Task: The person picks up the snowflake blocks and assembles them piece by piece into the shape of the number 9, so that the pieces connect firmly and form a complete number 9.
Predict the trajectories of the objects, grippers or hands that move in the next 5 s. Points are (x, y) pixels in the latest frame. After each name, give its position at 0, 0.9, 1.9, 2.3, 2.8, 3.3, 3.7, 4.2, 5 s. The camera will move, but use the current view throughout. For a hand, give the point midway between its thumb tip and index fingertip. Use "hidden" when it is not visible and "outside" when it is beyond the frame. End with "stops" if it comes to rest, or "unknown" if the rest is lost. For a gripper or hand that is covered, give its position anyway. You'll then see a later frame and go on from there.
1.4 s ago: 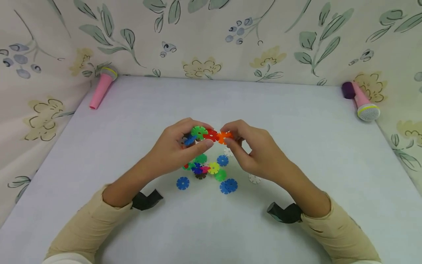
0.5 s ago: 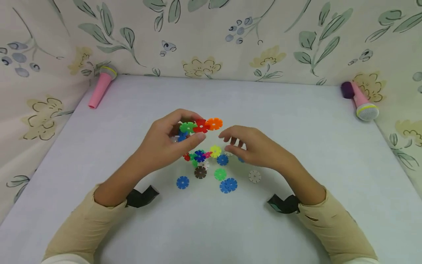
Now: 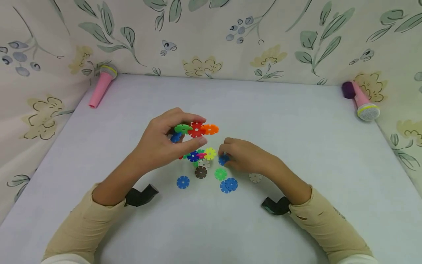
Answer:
multicolored snowflake block assembly: (190, 144) (197, 150) (209, 158) (206, 161) (200, 151) (197, 154) (194, 154) (197, 157) (201, 161)
orange snowflake block: (211, 130) (207, 131) (219, 150) (212, 146) (197, 137) (194, 140) (191, 135) (195, 140) (199, 144)
blue snowflake block: (224, 159) (228, 140) (228, 156) (225, 148) (210, 140) (208, 143) (205, 138) (208, 142) (211, 146)
light green snowflake block: (221, 175) (221, 175) (221, 175) (221, 175) (221, 175) (221, 173) (228, 136) (224, 143) (223, 144)
left hand: (203, 132) (209, 131) (221, 148) (218, 147) (212, 145) (210, 147) (208, 141) (211, 145) (215, 150)
right hand: (221, 163) (229, 136) (229, 146) (228, 140) (231, 158) (219, 173) (225, 141) (222, 152) (221, 156)

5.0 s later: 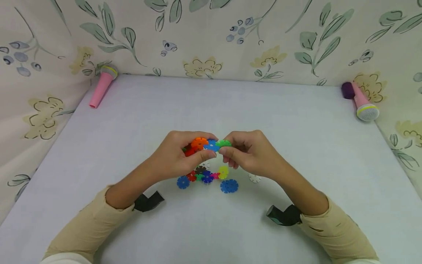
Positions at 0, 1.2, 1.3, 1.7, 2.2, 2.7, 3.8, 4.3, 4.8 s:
multicolored snowflake block assembly: (201, 161) (194, 159) (197, 159) (206, 156) (206, 154) (198, 139) (199, 145) (204, 152) (206, 152)
orange snowflake block: (200, 144) (182, 136) (183, 134) (189, 145) (188, 142) (169, 128) (175, 136) (179, 141) (182, 142)
blue snowflake block: (212, 146) (194, 137) (195, 135) (202, 141) (199, 140) (178, 123) (183, 135) (187, 141) (190, 141)
light green snowflake block: (224, 144) (208, 138) (208, 133) (214, 138) (209, 138) (185, 113) (193, 130) (197, 135) (199, 136)
brown snowflake block: hidden (216, 150) (224, 143) (224, 147) (223, 144) (201, 114) (207, 133) (211, 138) (212, 138)
blue snowflake block: (244, 157) (244, 157) (244, 157) (244, 157) (244, 157) (244, 157) (239, 135) (225, 141) (224, 141)
left hand: (215, 150) (200, 142) (201, 137) (213, 140) (208, 140) (194, 117) (205, 135) (210, 141) (212, 141)
right hand: (221, 156) (214, 153) (221, 146) (225, 145) (230, 135) (236, 139) (239, 140) (223, 146) (223, 145)

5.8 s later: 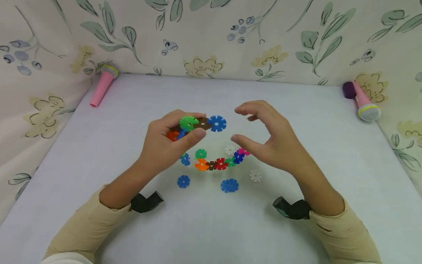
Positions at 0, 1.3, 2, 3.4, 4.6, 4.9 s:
multicolored snowflake block assembly: (206, 144) (213, 144) (214, 148) (196, 142) (205, 148) (204, 148)
orange snowflake block: (173, 136) (180, 144) hidden (179, 130) (188, 148) (193, 143)
blue snowflake block: (182, 134) hidden hidden (193, 130) (206, 147) (204, 146)
light green snowflake block: (189, 123) (189, 132) (193, 136) (206, 125) (220, 143) (217, 142)
brown snowflake block: (203, 124) (203, 126) (206, 131) (216, 132) hidden hidden
blue snowflake block: (217, 123) (215, 120) (219, 126) (223, 132) hidden hidden
white snowflake block: (230, 150) (230, 150) (230, 150) (230, 150) (232, 142) (227, 141)
left hand: (204, 125) (207, 124) (212, 129) (199, 131) (213, 153) (215, 150)
right hand: (234, 127) (235, 133) (235, 137) (229, 152) (234, 140) (230, 140)

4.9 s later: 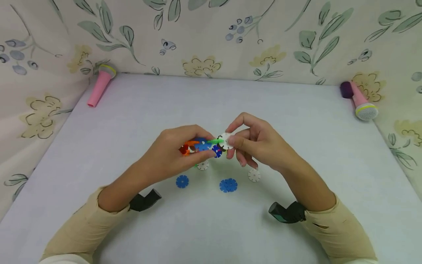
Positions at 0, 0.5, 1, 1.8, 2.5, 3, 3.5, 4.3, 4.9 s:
multicolored snowflake block assembly: (203, 148) (192, 151) (192, 151) (200, 158) (202, 155) (196, 152) (196, 155) (205, 167) (205, 165)
blue snowflake block: (203, 146) (181, 144) (182, 144) (190, 151) (188, 150) hidden hidden hidden hidden
light green snowflake block: (216, 142) (192, 140) (193, 141) (201, 149) (199, 147) (185, 138) (186, 136) (199, 148) (196, 148)
blue snowflake block: hidden (210, 149) (211, 149) (218, 157) (212, 147) (208, 139) (208, 140) (219, 156) (218, 155)
white snowflake block: (226, 141) (203, 141) (205, 142) (213, 150) (210, 147) (196, 135) (196, 132) (211, 147) (206, 148)
blue snowflake block: (231, 185) (231, 184) (228, 160) (226, 148) (224, 144) (205, 129) (205, 126) (219, 142) (216, 142)
white snowflake block: (254, 175) (254, 175) (254, 175) (254, 175) (254, 175) (253, 175) (241, 144) (233, 139) (229, 139)
left hand: (214, 150) (205, 147) (205, 147) (212, 155) (210, 151) (199, 133) (201, 130) (214, 147) (212, 148)
right hand: (228, 140) (228, 179) (227, 167) (227, 154) (222, 151) (257, 177) (238, 153) (237, 139) (229, 135)

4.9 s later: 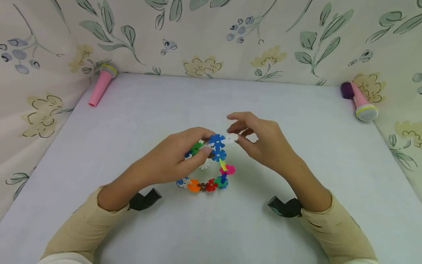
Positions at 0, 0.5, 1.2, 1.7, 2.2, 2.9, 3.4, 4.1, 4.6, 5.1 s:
multicolored snowflake block assembly: (206, 164) (199, 165) (194, 160) (195, 163) (196, 167) (191, 162) (188, 162) (189, 163) (189, 152) (189, 150)
blue snowflake block: (219, 155) (212, 160) (205, 154) (207, 160) (206, 163) (201, 161) (197, 160) (197, 160) hidden hidden
white snowflake block: (207, 147) (198, 150) hidden hidden hidden hidden hidden hidden hidden hidden
blue snowflake block: (217, 142) (209, 145) (203, 139) (206, 145) (206, 146) (197, 141) (196, 142) (196, 144) (193, 137) (195, 140)
white snowflake block: (230, 139) (222, 143) (216, 138) (218, 145) (219, 147) (209, 142) (209, 143) (209, 145) (208, 136) (208, 139)
white snowflake block: (204, 164) (218, 153) (241, 133) (230, 142) (225, 143) (223, 139) (222, 140) (222, 143) (220, 133) (220, 137)
teal green snowflake block: hidden hidden hidden hidden hidden hidden hidden (222, 154) (241, 126) (233, 130)
left hand: (212, 147) (211, 152) (203, 149) (206, 154) (206, 156) (206, 147) (207, 147) (207, 148) (205, 140) (206, 142)
right hand: (230, 135) (207, 167) (238, 133) (232, 141) (227, 142) (201, 161) (213, 153) (217, 152) (239, 126) (234, 129)

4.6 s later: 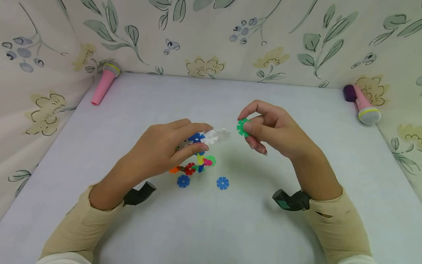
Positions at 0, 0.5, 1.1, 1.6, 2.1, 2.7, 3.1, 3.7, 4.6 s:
multicolored snowflake block assembly: (191, 153) (192, 151) (192, 148) (190, 152) (190, 151) (191, 152) (191, 152) (190, 141) (191, 143)
blue snowflake block: hidden hidden hidden (195, 150) (195, 148) (194, 150) (195, 151) (193, 140) (191, 150)
blue snowflake block: (196, 138) (198, 140) (195, 136) (191, 132) (189, 131) (189, 132) (190, 132) (182, 123) (176, 138)
white snowflake block: (210, 137) (211, 140) (207, 134) (205, 130) (204, 127) (205, 129) (205, 129) (195, 119) hidden
white snowflake block: (223, 134) (223, 138) (218, 131) (217, 126) (215, 122) (214, 123) (215, 124) (205, 113) (188, 123)
teal green snowflake block: (244, 128) (236, 131) (230, 129) (230, 125) (225, 121) (227, 119) (228, 121) (217, 106) (199, 119)
light green snowflake block: (210, 161) (210, 161) (210, 161) (210, 159) (231, 120) (245, 114) (242, 115) (229, 99) (206, 109)
blue snowflake block: (223, 183) (223, 183) (223, 183) (223, 183) (223, 183) (223, 183) (223, 183) (223, 183) (241, 125)
left hand: (208, 141) (208, 143) (206, 138) (203, 134) (201, 131) (201, 132) (202, 133) (193, 124) (195, 127)
right hand: (242, 127) (237, 130) (230, 124) (208, 163) (230, 125) (246, 109) (243, 112) (226, 152) (237, 128)

